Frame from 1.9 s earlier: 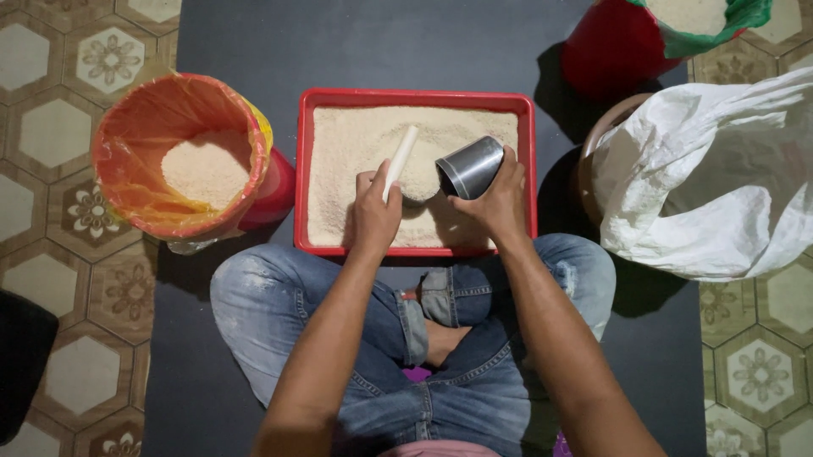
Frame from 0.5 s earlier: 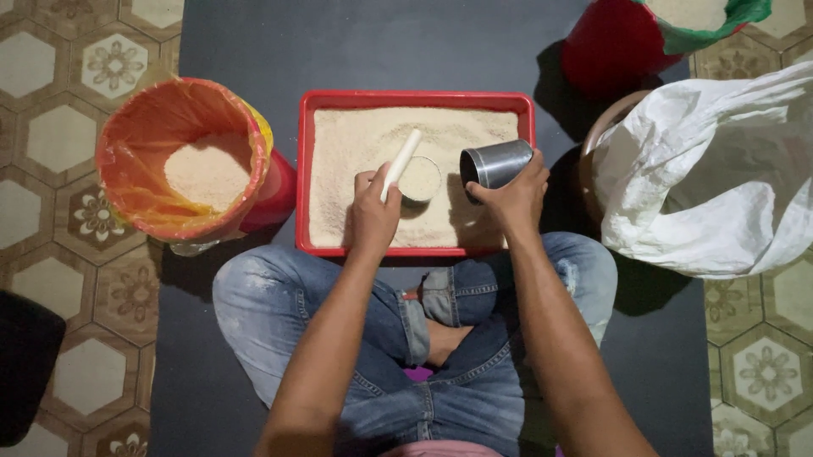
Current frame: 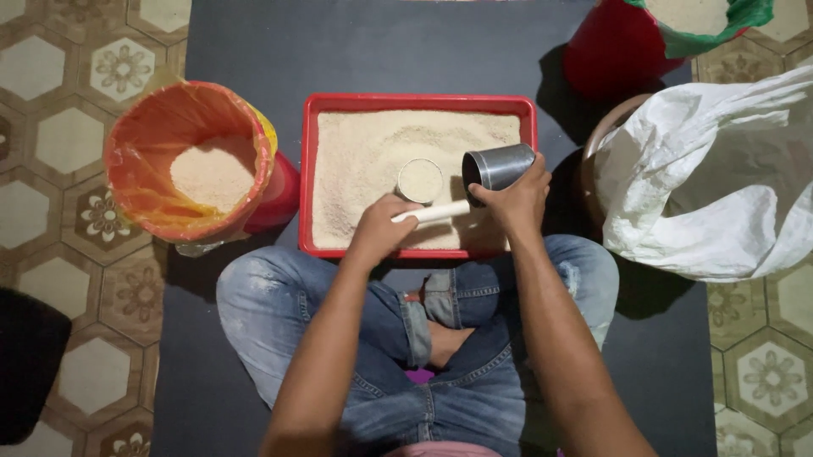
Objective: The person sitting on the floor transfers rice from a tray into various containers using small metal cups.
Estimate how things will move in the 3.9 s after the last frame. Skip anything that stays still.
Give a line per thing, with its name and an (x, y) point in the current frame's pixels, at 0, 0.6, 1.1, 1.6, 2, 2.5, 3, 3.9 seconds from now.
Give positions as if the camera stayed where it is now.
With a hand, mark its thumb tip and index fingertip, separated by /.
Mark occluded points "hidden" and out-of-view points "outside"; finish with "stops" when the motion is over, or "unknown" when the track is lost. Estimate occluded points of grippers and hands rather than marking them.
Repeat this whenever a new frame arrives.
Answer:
white leveling stick: (432, 213) (432, 240) stops
small metal cup: (419, 182) (419, 182) (419, 182) (423, 182) (416, 179) (311, 124) (197, 146) (204, 137)
left hand: (416, 222)/(419, 207) (409, 247)/(414, 234) (422, 236)/(406, 223) (439, 211)/(405, 158) (433, 201)/(397, 156) (339, 133)/(256, 103) (166, 149)/(157, 133) (183, 141)/(135, 134)

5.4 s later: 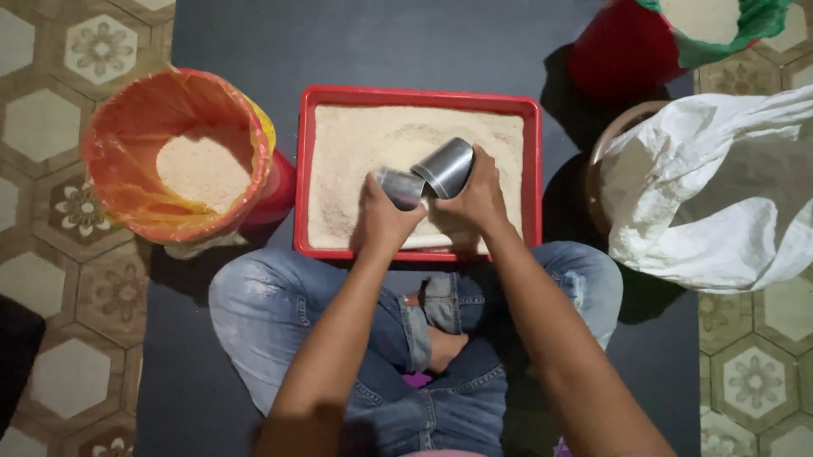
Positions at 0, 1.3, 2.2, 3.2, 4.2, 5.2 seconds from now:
larger dark metal cup: (445, 168) (470, 164) (501, 151) (477, 151) (459, 156) (448, 160)
left hand: (422, 210)/(372, 174) (428, 198)/(380, 169) (415, 206)/(424, 205) (419, 200)/(400, 168) stops
right hand: (435, 202)/(476, 145) (450, 189)/(497, 150) (480, 174)/(545, 152) (441, 192)/(522, 141) (435, 205)/(506, 141) (430, 209)/(495, 145)

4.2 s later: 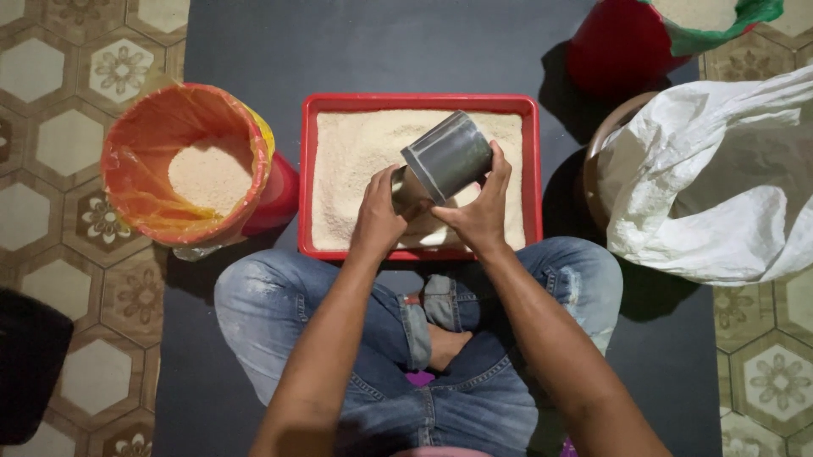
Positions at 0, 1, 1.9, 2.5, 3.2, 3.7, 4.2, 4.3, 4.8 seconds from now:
white leveling stick: (424, 240) (424, 240) (424, 240) (433, 242) (413, 213) (384, 173) (387, 169) (386, 168) (373, 157)
larger dark metal cup: (448, 156) (438, 160) (496, 137) (502, 180) (476, 186) (480, 155) (436, 148) (430, 148) (491, 165)
left hand: (424, 212)/(398, 166) (424, 212)/(399, 171) (420, 200)/(395, 175) (406, 248)/(412, 236) (394, 232)/(393, 214) (396, 195)/(382, 184) (391, 210)/(388, 189) (387, 213)/(387, 184) (380, 189)/(370, 171)
right hand: (428, 205)/(494, 139) (423, 209)/(482, 144) (466, 183)/(542, 126) (470, 199)/(540, 160) (456, 192)/(507, 179) (453, 185)/(534, 140) (431, 201)/(482, 123) (431, 201)/(471, 125) (463, 204)/(536, 141)

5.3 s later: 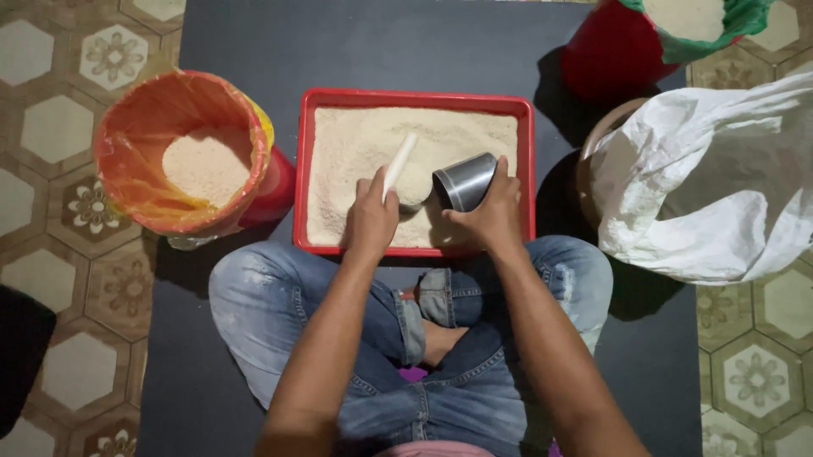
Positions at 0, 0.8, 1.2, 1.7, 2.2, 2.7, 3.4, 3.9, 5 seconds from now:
white leveling stick: (399, 164) (391, 157) (418, 177) (418, 177) (421, 197) (430, 231) (424, 239) stops
small metal cup: (412, 187) (412, 187) (412, 187) (412, 187) (412, 187) (412, 187) (412, 187) (415, 184) (199, 133)
larger dark metal cup: (465, 182) (470, 180) (476, 180) (485, 180) (486, 180) (489, 180) (488, 181) (484, 184) (481, 187)
left hand: (393, 193)/(387, 169) (387, 188)/(382, 164) (402, 201)/(402, 179) (403, 201)/(405, 179) (400, 217)/(406, 196) (410, 242)/(417, 222) (418, 236)/(398, 219) (431, 209)/(398, 161) (175, 127)/(140, 133)
right hand: (445, 220)/(505, 159) (448, 215)/(508, 158) (450, 213)/(514, 160) (458, 209)/(524, 161) (458, 207)/(526, 162) (460, 208)/(528, 162) (460, 208)/(527, 164) (456, 210)/(521, 165) (458, 208)/(520, 167)

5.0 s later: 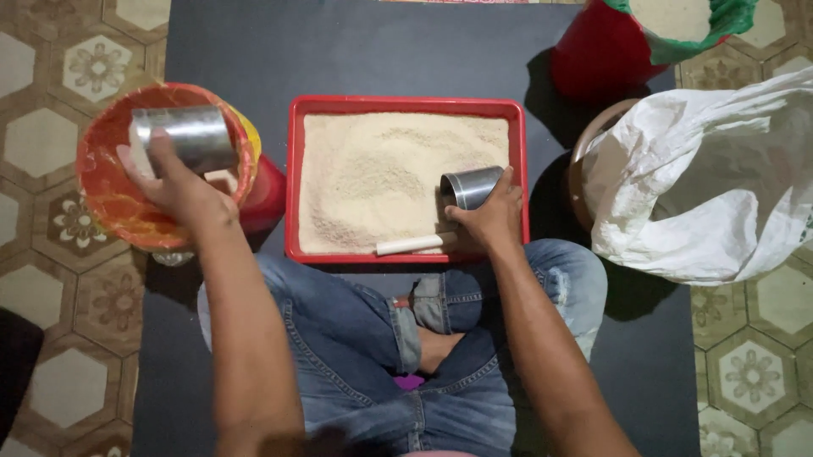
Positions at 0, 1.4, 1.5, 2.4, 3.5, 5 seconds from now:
small metal cup: (184, 141) (343, 167) (359, 186) (389, 190) (394, 187) (392, 197)
larger dark metal cup: (473, 189) (472, 189) (471, 188) (444, 180) (450, 177) (458, 155)
left hand: (158, 136)/(122, 142) (344, 155)/(298, 152) (357, 170)/(318, 172) (405, 207)/(361, 180) (422, 209)/(366, 180) (393, 235)/(388, 211)
right hand: (450, 211)/(511, 168) (444, 209)/(509, 169) (445, 208)/(508, 168) (419, 212)/(475, 163) (427, 207)/(480, 164) (433, 191)/(509, 145)

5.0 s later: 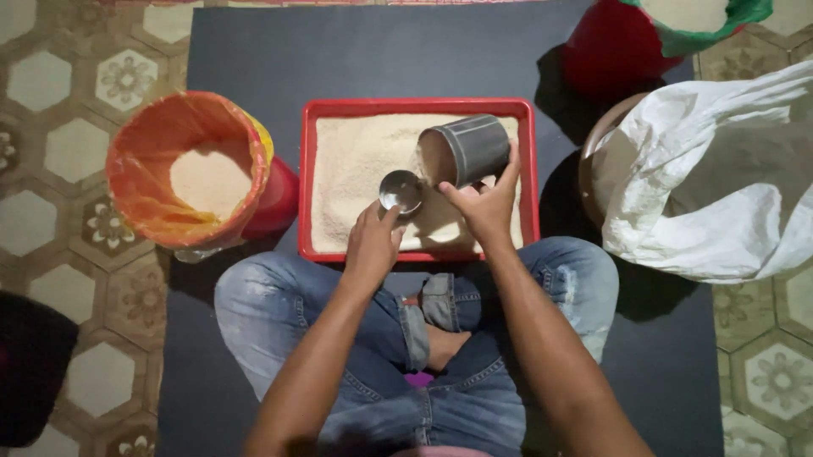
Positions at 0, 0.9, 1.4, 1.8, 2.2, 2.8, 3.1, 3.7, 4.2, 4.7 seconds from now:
white leveling stick: (423, 245) (423, 245) (423, 245) (423, 245) (423, 245) (430, 240) (430, 238) (429, 215) (375, 176) (367, 175)
larger dark metal cup: (465, 151) (434, 159) (426, 162) (425, 161) (425, 161) (445, 152) (447, 152) (511, 138) (489, 202) (474, 181)
left hand: (403, 231)/(398, 207) (393, 225)/(389, 203) (390, 233)/(385, 201) (389, 233)/(382, 201) (389, 234)/(381, 200) (419, 251)/(411, 238) (413, 248)/(410, 238) (414, 233)/(413, 210) (379, 208)/(369, 191) (377, 205)/(370, 198)
right hand: (440, 186)/(517, 140) (421, 207)/(479, 143) (420, 211)/(470, 147) (416, 210)/(465, 150) (417, 211)/(463, 152) (431, 200)/(489, 144) (435, 199)/(494, 141) (470, 179)/(558, 134) (459, 220)/(520, 191) (448, 201)/(514, 180)

